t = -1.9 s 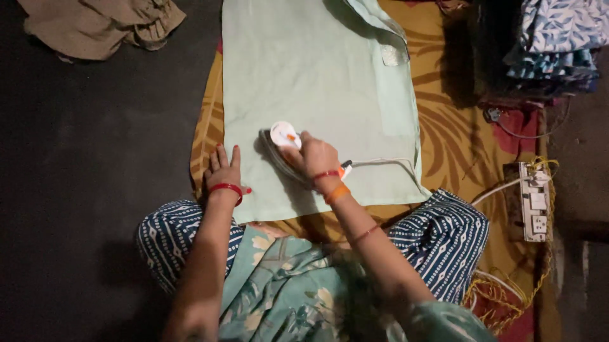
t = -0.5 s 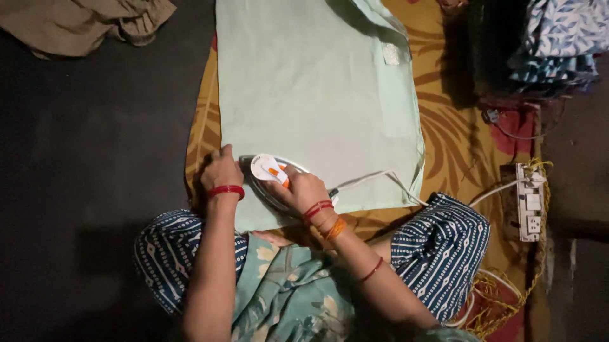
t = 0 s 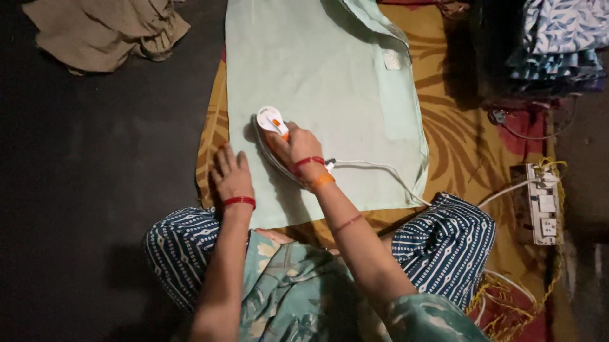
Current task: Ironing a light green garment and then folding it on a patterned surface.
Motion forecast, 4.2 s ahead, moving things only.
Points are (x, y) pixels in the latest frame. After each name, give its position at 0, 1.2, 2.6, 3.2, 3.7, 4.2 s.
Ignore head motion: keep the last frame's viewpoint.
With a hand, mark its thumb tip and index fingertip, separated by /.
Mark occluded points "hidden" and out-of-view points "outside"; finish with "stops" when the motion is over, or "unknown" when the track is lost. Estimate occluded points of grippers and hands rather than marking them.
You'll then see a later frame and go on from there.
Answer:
orange and white electric iron: (287, 149) (337, 177) (386, 145) (408, 161) (413, 132) (419, 156)
left hand: (245, 173)/(241, 150) (299, 177)/(289, 152) (301, 183)/(293, 158) stops
right hand: (271, 134)/(286, 133) (329, 162)/(344, 165) (386, 127)/(399, 135) (408, 143)/(422, 151) (416, 112)/(425, 123) (422, 137)/(435, 146)

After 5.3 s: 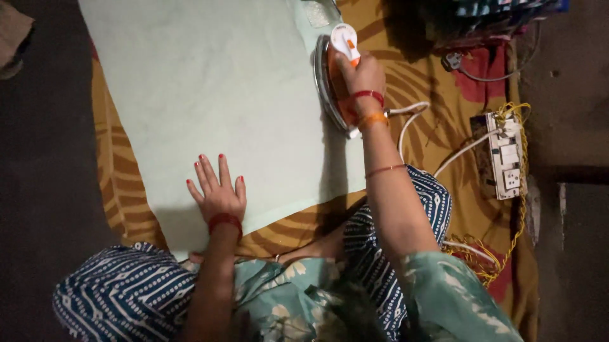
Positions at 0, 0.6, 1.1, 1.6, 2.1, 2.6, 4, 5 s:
orange and white electric iron: (342, 82) (327, 155) (319, 106) (346, 164) (229, 218) (182, 196) (240, 201) (296, 179)
left hand: (239, 179)/(219, 156) (238, 180)/(218, 157) (238, 181)/(218, 156) (205, 218)/(175, 179) (196, 217)/(166, 184) (171, 211)/(140, 180) (199, 196)/(169, 164) (242, 183)/(222, 160)
right hand: (337, 60)/(354, 68) (318, 139)/(336, 138) (314, 85)/(332, 86) (346, 155)/(351, 141) (225, 220)/(238, 199) (169, 194)/(194, 177) (237, 185)/(253, 180) (294, 165)/(309, 163)

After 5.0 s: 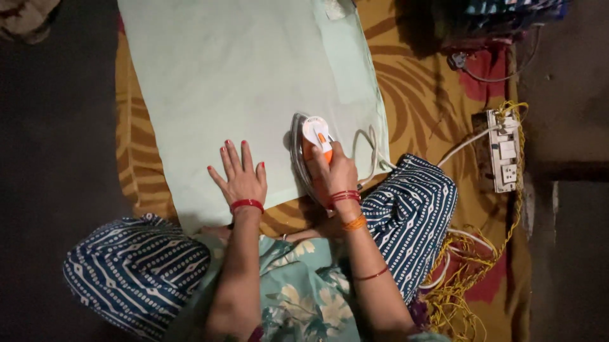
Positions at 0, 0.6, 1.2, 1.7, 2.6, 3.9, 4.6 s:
orange and white electric iron: (317, 160) (348, 129) (351, 135) (351, 137) (361, 148) (367, 132) (377, 129)
left hand: (261, 164)/(243, 141) (260, 166)/(244, 142) (334, 146)/(318, 116) (355, 146)/(346, 102) (354, 161)/(375, 118) (301, 163)/(285, 138) (299, 164)/(289, 137)
right hand: (315, 147)/(328, 146) (349, 111)/(359, 114) (380, 118)/(382, 123) (378, 127)/(379, 125) (381, 124)/(383, 120) (363, 119)/(371, 104) (377, 118)/(388, 113)

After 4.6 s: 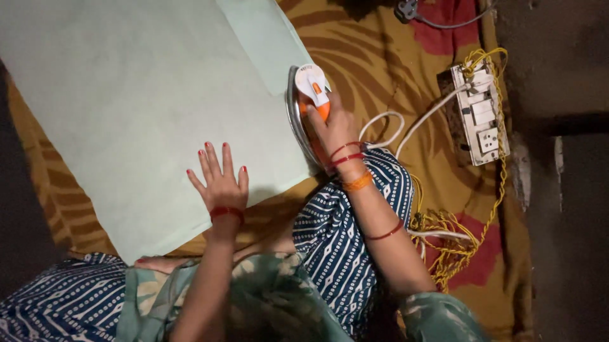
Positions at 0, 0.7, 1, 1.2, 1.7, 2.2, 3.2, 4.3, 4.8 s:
orange and white electric iron: (316, 118) (318, 108) (313, 103) (303, 79) (302, 105) (289, 47) (235, 55) (211, 75) (180, 168)
left hand: (243, 170)/(225, 144) (233, 180)/(211, 158) (235, 179)/(213, 156) (235, 178)/(212, 156) (235, 181)/(216, 158) (235, 178)/(216, 156) (186, 164)/(162, 145) (170, 173)/(140, 160) (156, 178)/(131, 154)
right hand: (310, 107)/(324, 97) (310, 93)/(327, 81) (305, 88)/(323, 80) (296, 63)/(317, 55) (293, 87)/(315, 79) (275, 23)/(298, 22) (223, 44)/(240, 31) (197, 63)/(210, 52) (166, 171)/(168, 149)

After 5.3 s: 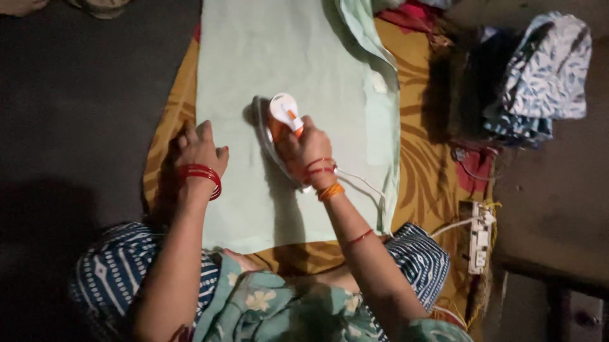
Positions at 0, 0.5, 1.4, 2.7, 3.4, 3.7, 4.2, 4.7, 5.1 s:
orange and white electric iron: (287, 141) (282, 131) (244, 159) (278, 140) (323, 186) (334, 169) (367, 196) (370, 196) (361, 195)
light green garment: (293, 129) (293, 129) (293, 129) (293, 129) (293, 129) (293, 129) (318, 128) (330, 130) (329, 142)
left hand: (225, 149)/(206, 122) (207, 143)/(190, 112) (197, 152)/(177, 113) (220, 154)/(212, 132) (334, 180)/(317, 153) (342, 168)/(330, 131) (373, 194)/(368, 159) (375, 196)/(374, 159) (231, 164)/(220, 153)
right hand: (289, 133)/(299, 126) (280, 123)/(288, 115) (237, 153)/(250, 141) (275, 124)/(292, 131) (383, 188)/(380, 184) (399, 202)/(389, 208) (413, 194)/(417, 197) (403, 195)/(414, 188) (402, 188)/(401, 185)

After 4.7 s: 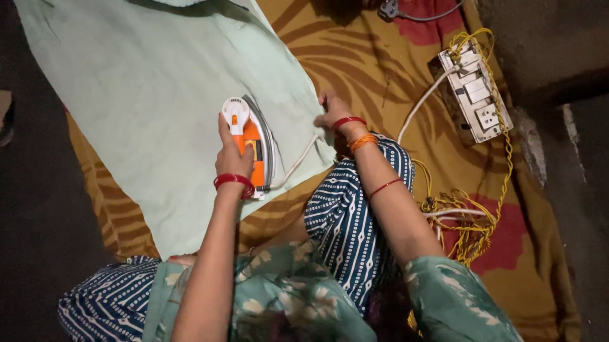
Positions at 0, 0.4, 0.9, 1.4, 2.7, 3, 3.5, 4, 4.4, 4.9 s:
orange and white electric iron: (249, 148) (243, 152) (254, 157) (251, 122) (269, 122) (273, 94) (284, 108) (273, 67) (265, 63) (250, 61)
light green garment: (183, 114) (205, 121) (179, 126) stops
left hand: (248, 147)/(215, 116) (134, 196)/(126, 192) (129, 213)/(118, 222) (162, 172)/(145, 157) (210, 174)/(184, 162) (212, 172)/(187, 160) (211, 176)/(185, 163) (214, 176)/(190, 164) stops
right hand: (313, 118)/(322, 101) (279, 118)/(281, 115) (237, 149)/(242, 150) (237, 123)/(243, 116) (257, 108)/(273, 100) (263, 78)/(278, 74) (274, 92)/(289, 82) (263, 49)/(279, 43) (252, 45)/(269, 38) (235, 44)/(250, 33)

